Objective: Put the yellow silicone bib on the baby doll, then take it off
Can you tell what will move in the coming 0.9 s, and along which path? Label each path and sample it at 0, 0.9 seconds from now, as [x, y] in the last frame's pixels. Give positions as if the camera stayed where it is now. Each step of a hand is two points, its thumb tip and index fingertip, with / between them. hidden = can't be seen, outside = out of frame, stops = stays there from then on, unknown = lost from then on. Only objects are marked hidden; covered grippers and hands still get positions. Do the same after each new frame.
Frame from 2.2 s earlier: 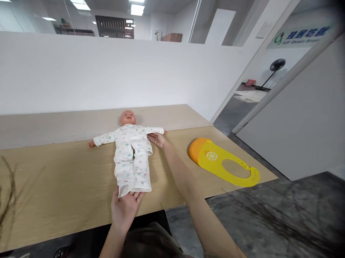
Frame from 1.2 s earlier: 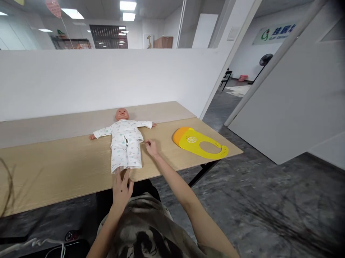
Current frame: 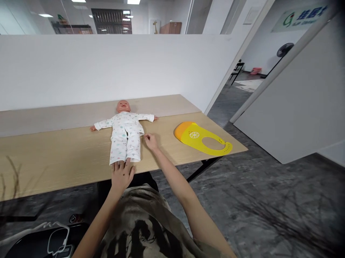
right hand: [145, 137]/[143, 138] [182, 143]/[179, 141]

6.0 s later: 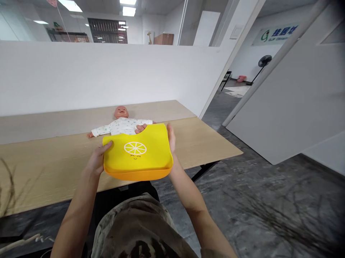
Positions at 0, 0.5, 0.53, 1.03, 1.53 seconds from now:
yellow silicone bib: [137, 151] [132, 152] [131, 151] [122, 123] [120, 113]
left hand: [114, 141]/[116, 137] [106, 144]/[111, 138] [106, 143]/[111, 136] [105, 105]/[107, 108] [108, 102]/[110, 103]

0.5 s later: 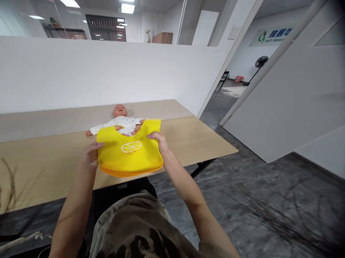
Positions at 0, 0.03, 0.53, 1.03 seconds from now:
yellow silicone bib: [130, 149] [130, 148] [121, 120] [118, 112]
left hand: [104, 141]/[110, 135] [105, 140]/[110, 133] [103, 103]/[105, 105] [106, 100]/[108, 101]
right hand: [148, 136]/[139, 125] [147, 135]/[139, 125] [135, 102]/[131, 98] [125, 87]/[127, 93]

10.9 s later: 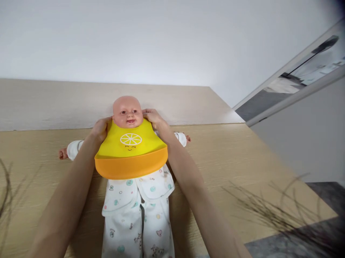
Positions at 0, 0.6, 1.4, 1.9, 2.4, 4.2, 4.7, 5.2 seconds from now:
left hand: [116, 119]/[118, 121] [118, 120]/[118, 116] [108, 117]/[107, 124] [101, 142]/[101, 138] [99, 147]/[98, 148] [98, 149]/[102, 151] [91, 141]/[92, 147] unknown
right hand: [140, 118]/[137, 116] [143, 120]/[138, 117] [151, 112]/[150, 115] unknown

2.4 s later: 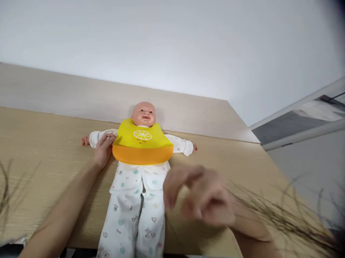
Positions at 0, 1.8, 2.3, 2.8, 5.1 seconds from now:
baby doll in white pajamas: [140, 171] [140, 171] [140, 171] [140, 171] [138, 190]
yellow silicone bib: [142, 141] [142, 141] [142, 141] [142, 141] [141, 158]
left hand: [115, 138]/[114, 139] [114, 139]/[117, 142] [109, 132]/[109, 137] unknown
right hand: [181, 193]/[174, 204] [165, 162]/[155, 154] [176, 144]/[175, 143] [195, 143]/[194, 147] unknown

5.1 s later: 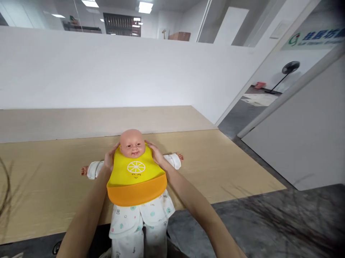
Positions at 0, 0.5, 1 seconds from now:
baby doll in white pajamas: [139, 207] outside outside
yellow silicone bib: [136, 175] outside outside
left hand: [120, 148]/[122, 143] [117, 206]/[115, 180] [118, 198]/[115, 188]

